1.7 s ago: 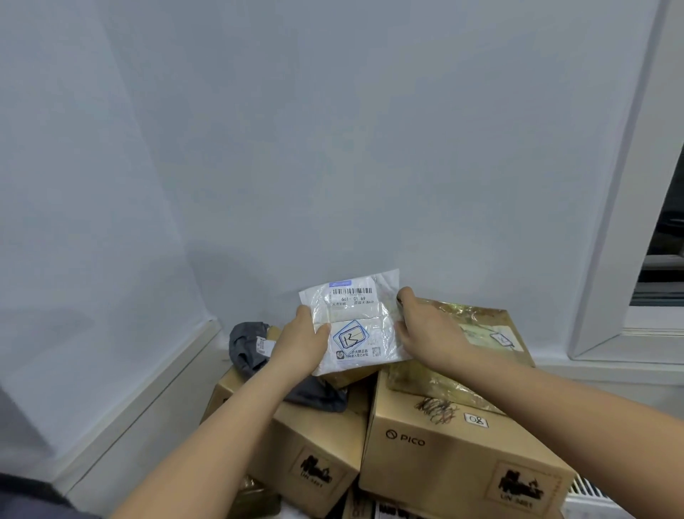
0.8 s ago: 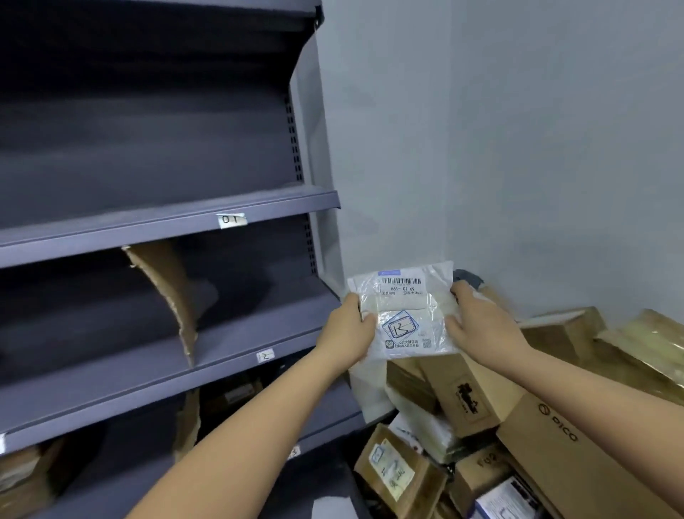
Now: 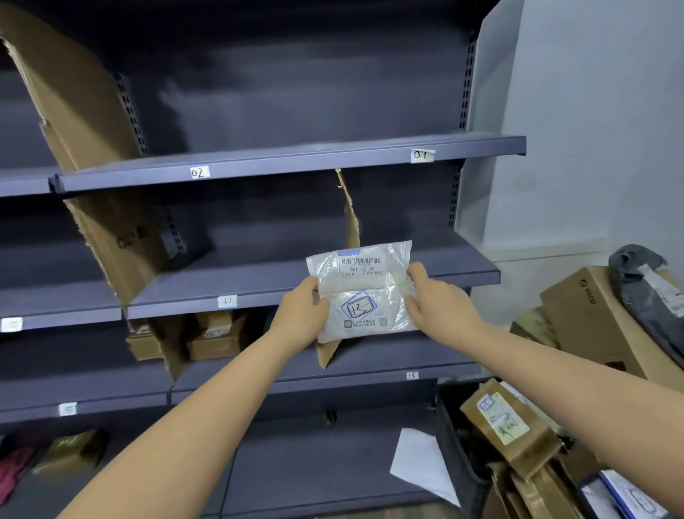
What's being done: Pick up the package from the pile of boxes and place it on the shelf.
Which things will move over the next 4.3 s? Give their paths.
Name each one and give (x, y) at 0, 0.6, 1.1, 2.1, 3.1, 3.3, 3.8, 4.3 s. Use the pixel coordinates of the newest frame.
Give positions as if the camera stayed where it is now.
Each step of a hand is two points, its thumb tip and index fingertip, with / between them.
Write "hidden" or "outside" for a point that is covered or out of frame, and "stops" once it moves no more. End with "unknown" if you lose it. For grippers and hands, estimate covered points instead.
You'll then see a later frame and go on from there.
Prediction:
white plastic mailer: (361, 291) (386, 346) (390, 337) (373, 334) (389, 303) hidden hidden hidden
dark gray plastic mailer: (652, 294) (652, 294) (652, 294) (652, 294) (652, 294) (652, 294) (652, 294) (666, 292)
left hand: (320, 297)/(329, 294) (353, 354)/(360, 359) (365, 357)/(349, 337) (356, 345)/(356, 333) (516, 291)/(515, 279) (572, 288)/(572, 276) (643, 261)/(637, 263) (646, 279)/(635, 276)
right hand: (411, 294)/(410, 277) (428, 352)/(428, 341) (423, 344)/(414, 338) (393, 335)/(384, 325) (543, 307)/(535, 289) (601, 314)/(591, 291) outside outside

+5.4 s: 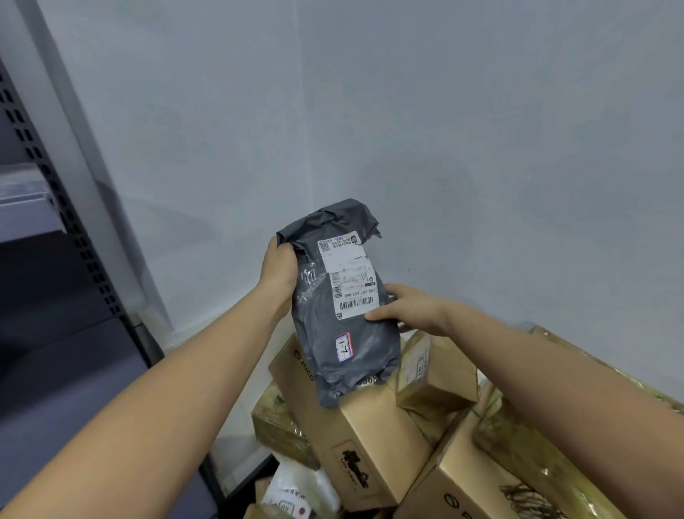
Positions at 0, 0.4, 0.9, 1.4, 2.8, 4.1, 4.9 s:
dark gray plastic mailer: (340, 300) (341, 304) (278, 340) outside hidden hidden hidden
left hand: (294, 253)/(303, 232) (325, 295)/(327, 305) (261, 371)/(256, 346) outside/(68, 511) unknown
right hand: (366, 317)/(364, 300) (366, 312)/(356, 300) (330, 395)/(309, 333) outside/(188, 471) unknown

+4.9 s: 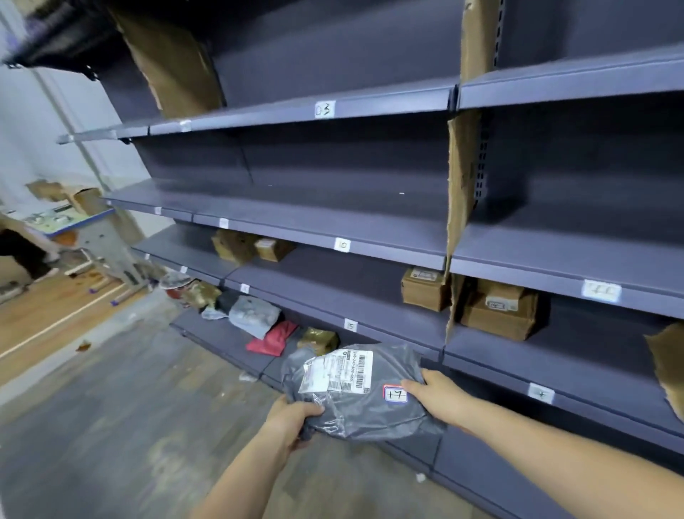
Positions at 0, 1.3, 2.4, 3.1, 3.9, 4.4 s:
dark gray plastic mailer: (359, 391) (127, 291) (160, 261) (194, 243) (212, 239) (181, 231)
left hand: (320, 415)/(313, 405) (93, 303)/(89, 299) (148, 260)/(145, 259) (183, 243)/(181, 242) (203, 240)/(199, 238) (172, 238)/(178, 239)
right hand: (402, 379)/(397, 380) (155, 280)/(167, 278) (175, 263)/(182, 267) (198, 249)/(209, 244) (216, 248)/(223, 237) (184, 246)/(192, 240)

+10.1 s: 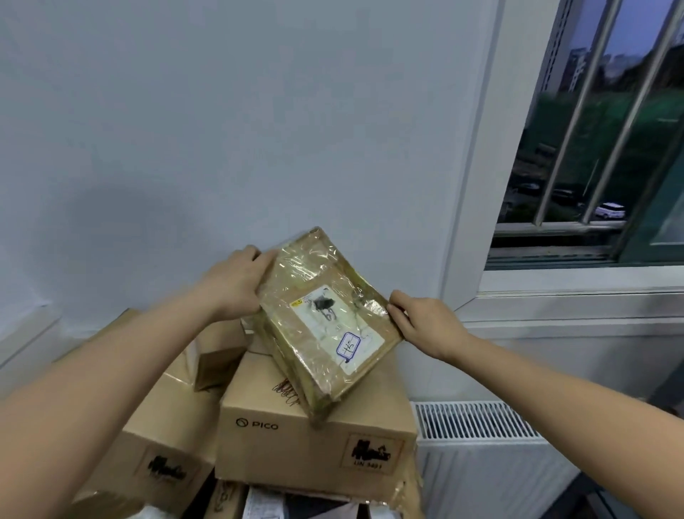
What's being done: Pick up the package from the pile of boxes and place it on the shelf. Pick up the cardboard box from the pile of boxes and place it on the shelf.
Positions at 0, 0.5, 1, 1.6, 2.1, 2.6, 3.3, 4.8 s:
tape-wrapped brown package: (324, 321) (309, 330) (266, 328) (122, 344) hidden hidden hidden hidden
left hand: (266, 294)/(276, 251) (280, 290)/(283, 304) (242, 335)/(229, 296) (78, 382)/(29, 336) unknown
right hand: (389, 304)/(397, 312) (378, 345)/(384, 357) (332, 326)/(327, 316) (223, 313)/(209, 312) outside unknown

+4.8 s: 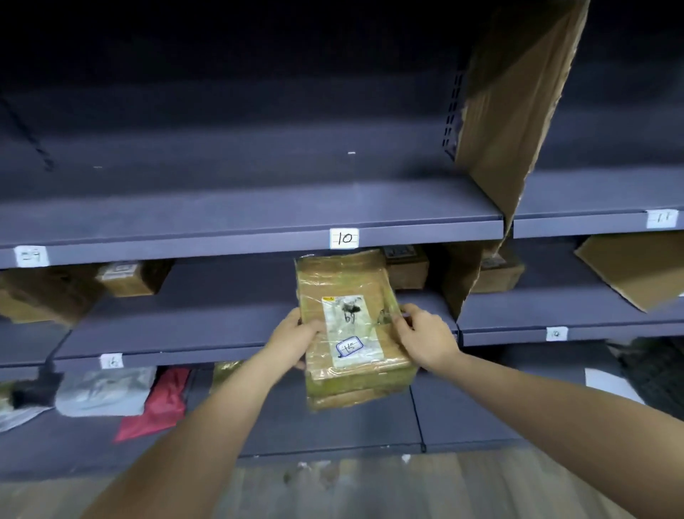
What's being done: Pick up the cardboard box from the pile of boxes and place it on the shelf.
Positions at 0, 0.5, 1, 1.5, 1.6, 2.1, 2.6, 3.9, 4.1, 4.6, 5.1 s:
tape-wrapped brown package: (351, 326) (332, 287) (341, 275) (346, 277) (346, 278) (347, 290) (347, 290) hidden hidden hidden hidden
left hand: (326, 323)/(323, 316) (305, 280)/(300, 278) (312, 266)/(314, 264) (317, 263)/(314, 262) (318, 263)/(303, 259) (328, 289)/(318, 287) (425, 204)/(411, 201) unknown
right hand: (395, 312)/(393, 309) (368, 274)/(371, 265) (369, 257)/(368, 249) (373, 259)/(375, 248) (372, 257)/(377, 251) (398, 282)/(397, 278) (459, 210)/(464, 174) unknown

